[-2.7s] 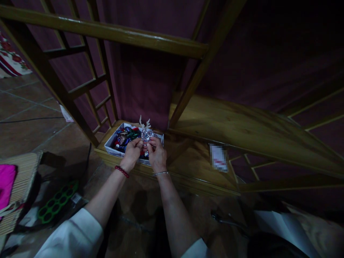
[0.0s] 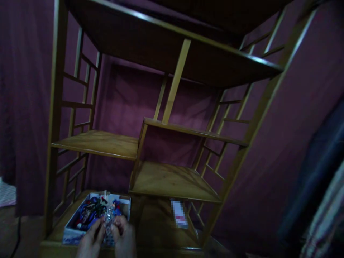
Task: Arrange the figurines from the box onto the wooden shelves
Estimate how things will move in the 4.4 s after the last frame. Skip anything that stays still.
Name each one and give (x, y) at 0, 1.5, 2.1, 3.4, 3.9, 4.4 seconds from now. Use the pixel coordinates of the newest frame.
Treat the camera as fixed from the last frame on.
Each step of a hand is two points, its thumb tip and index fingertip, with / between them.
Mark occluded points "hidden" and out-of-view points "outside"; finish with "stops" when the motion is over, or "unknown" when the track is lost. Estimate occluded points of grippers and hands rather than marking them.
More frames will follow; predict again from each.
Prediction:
clear crystal deer figurine: (109, 214) (115, 216) (142, 209) (153, 203) (154, 200) (165, 194)
left hand: (104, 227)/(105, 221) (114, 254)/(117, 250) (143, 254)/(142, 248) unknown
right hand: (112, 226)/(109, 227) (117, 234)/(116, 226) (147, 233)/(145, 224) (157, 223)/(155, 213) (158, 219)/(156, 210) (171, 213)/(169, 203)

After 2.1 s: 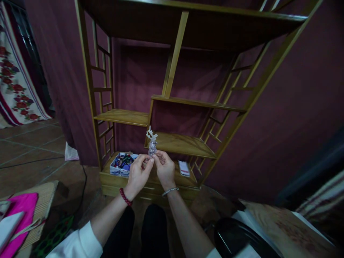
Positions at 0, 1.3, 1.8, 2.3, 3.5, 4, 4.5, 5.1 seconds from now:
clear crystal deer figurine: (152, 146) (159, 146) (160, 145) (166, 141) (216, 114) (239, 94) (238, 80) (225, 84)
right hand: (155, 156)/(154, 153) (161, 154)/(160, 151) (162, 153)/(161, 150) (169, 149)/(169, 146) (217, 125)/(216, 123) (236, 107)/(236, 105) (235, 90)/(237, 89) (221, 91)/(225, 92)

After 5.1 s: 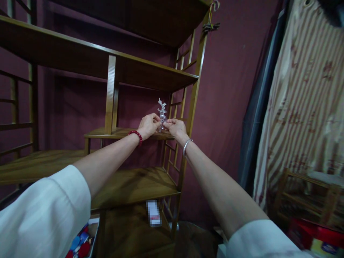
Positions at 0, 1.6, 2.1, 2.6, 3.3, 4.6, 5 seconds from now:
left hand: (163, 124)/(161, 123) (160, 135)/(166, 126) (160, 137)/(167, 125) (160, 136)/(169, 125) (160, 135)/(169, 126) (162, 135)/(166, 124) (160, 134)/(165, 123)

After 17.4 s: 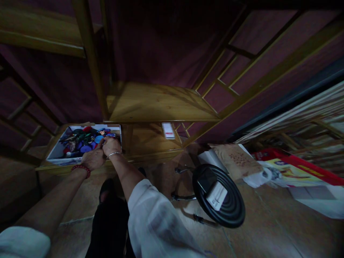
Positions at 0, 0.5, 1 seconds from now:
right hand: (104, 142)/(103, 139) (108, 147)/(104, 143) (110, 166)/(109, 155)

